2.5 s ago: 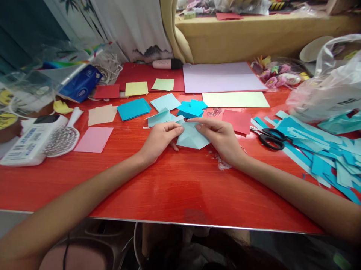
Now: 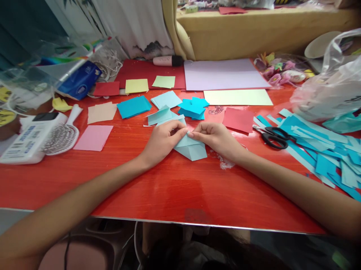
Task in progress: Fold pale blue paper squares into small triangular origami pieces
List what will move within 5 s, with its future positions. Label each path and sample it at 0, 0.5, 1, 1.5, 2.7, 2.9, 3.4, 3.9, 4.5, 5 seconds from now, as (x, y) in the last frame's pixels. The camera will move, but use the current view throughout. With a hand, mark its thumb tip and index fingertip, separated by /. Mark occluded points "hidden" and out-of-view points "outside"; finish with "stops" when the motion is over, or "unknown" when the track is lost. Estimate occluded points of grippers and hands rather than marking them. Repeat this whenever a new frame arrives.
pale blue origami paper: (191, 147) (191, 149) (186, 117) (197, 116) (191, 132) (191, 133) (201, 134) (200, 134) (190, 134) (194, 135)
left hand: (189, 128)/(188, 135) (189, 129)/(185, 137) (173, 112)/(171, 121) (194, 131)/(188, 136) (185, 124)/(187, 122) (186, 125)/(187, 122) (192, 130)/(194, 126) (189, 131)/(197, 126) (183, 123)/(190, 120) (185, 125)/(189, 124)
right hand: (188, 133)/(197, 141) (187, 134)/(193, 142) (206, 111)/(198, 120) (197, 122)/(195, 131) (196, 125)/(191, 126) (197, 124)/(192, 120) (202, 121)/(195, 121) (204, 117)/(196, 116) (197, 124)/(189, 125) (201, 122)/(195, 122)

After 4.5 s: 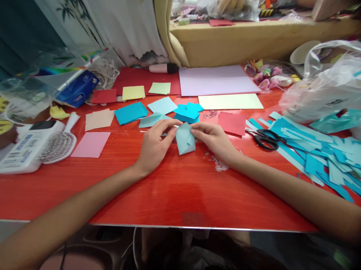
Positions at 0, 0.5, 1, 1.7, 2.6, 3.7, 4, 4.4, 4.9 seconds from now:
pale blue origami paper: (186, 139) (189, 139) (190, 142) (187, 144) (191, 142) (191, 146) (192, 145) (192, 145) (187, 131)
left hand: (178, 129)/(184, 126) (180, 130)/(184, 129) (181, 129)/(183, 133) (182, 134)/(184, 134) (185, 136)/(185, 133) (187, 138)/(182, 145) (186, 138)/(182, 145) (186, 137)/(182, 144) (184, 131)/(181, 132)
right hand: (191, 129)/(184, 130) (195, 127)/(189, 127) (195, 129)/(188, 131) (190, 129)/(186, 138) (190, 130)/(185, 135) (190, 128)/(188, 137) (192, 125)/(195, 137) (191, 126)/(194, 136) (190, 129)/(186, 131)

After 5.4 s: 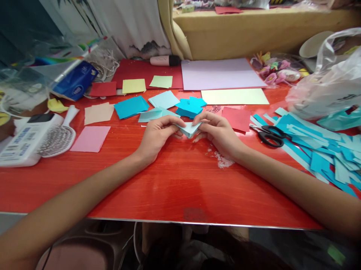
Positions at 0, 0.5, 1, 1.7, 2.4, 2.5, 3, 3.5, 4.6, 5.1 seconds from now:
pale blue origami paper: (190, 129) (182, 125) (192, 127) (184, 133) (185, 133) (186, 134) (185, 126) (191, 125) (190, 121) (189, 125)
left hand: (181, 125)/(185, 126) (182, 127)/(186, 116) (189, 134)/(190, 122) (184, 129)/(185, 131) (186, 131)/(182, 141) (187, 131)/(183, 139) (182, 128)/(182, 133) (192, 139)/(191, 129) (185, 129)/(186, 120) (187, 130)/(184, 127)
right hand: (196, 125)/(194, 125) (193, 132)/(191, 132) (191, 128)/(193, 130) (189, 130)/(186, 135) (188, 131)/(192, 138) (187, 133)/(192, 138) (193, 123)/(197, 129) (191, 123)/(193, 136) (197, 118)/(197, 120) (193, 124)/(194, 122)

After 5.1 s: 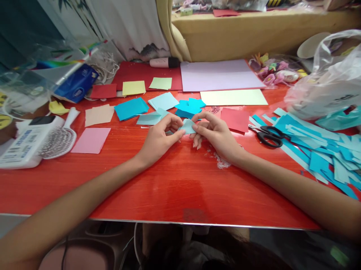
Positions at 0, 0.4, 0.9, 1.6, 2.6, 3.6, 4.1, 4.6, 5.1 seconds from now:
pale blue origami paper: (188, 127) (188, 127) (188, 126) (186, 127) (187, 128) (189, 140) (175, 129) (179, 131) (184, 128)
left hand: (186, 132)/(183, 128) (184, 129)/(185, 127) (183, 129)/(186, 129) (184, 130)/(178, 128) (191, 133)/(186, 131) (190, 143)/(203, 129) (187, 130)/(184, 126) (190, 131)/(181, 135) (185, 127)/(185, 135)
right hand: (192, 125)/(193, 123) (195, 125)/(193, 126) (193, 128)/(191, 129) (190, 127)/(191, 130) (188, 130)/(192, 138) (190, 136)/(190, 145) (185, 135)/(182, 135) (185, 137)/(187, 147) (186, 132)/(189, 145)

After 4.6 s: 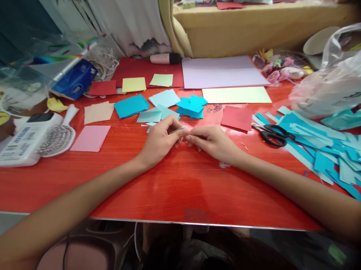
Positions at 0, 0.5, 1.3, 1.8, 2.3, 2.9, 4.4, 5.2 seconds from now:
pale blue origami paper: (181, 130) (186, 126) (184, 135) (185, 134) (189, 124) (188, 134) (191, 126) (185, 149)
left hand: (192, 129)/(182, 134) (186, 125)/(187, 134) (188, 129)/(188, 134) (183, 121)/(189, 125) (188, 127)/(190, 123) (187, 127)/(194, 127) (184, 129)/(185, 138) (194, 142)/(187, 146)
right hand: (187, 136)/(189, 146) (188, 131)/(191, 143) (187, 133)/(189, 143) (190, 128)/(199, 142) (193, 124)/(193, 135) (184, 139)/(191, 143) (188, 130)/(192, 144) (187, 150)/(202, 159)

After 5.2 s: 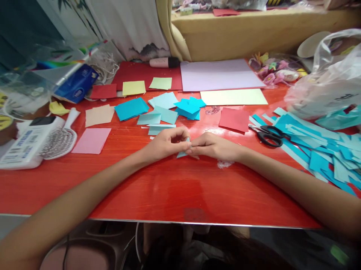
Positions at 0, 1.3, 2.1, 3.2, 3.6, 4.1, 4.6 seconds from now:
pale blue origami paper: (184, 150) (187, 125) (117, 112) (130, 118) stops
pale blue origami paper: (149, 119) (149, 119) (149, 119) (188, 139) (187, 139) (190, 139) (193, 143)
left hand: (193, 143)/(186, 147) (187, 129)/(184, 139) (130, 106)/(133, 108) (186, 124)/(182, 116) (182, 129)/(181, 121) (182, 129)/(177, 123) (186, 143)/(192, 144)
right hand: (186, 151)/(201, 160) (193, 127)/(193, 139) (203, 113)/(199, 131) (195, 130)/(186, 126) (193, 128)/(184, 129) (196, 126)/(188, 132) (194, 128)/(191, 137)

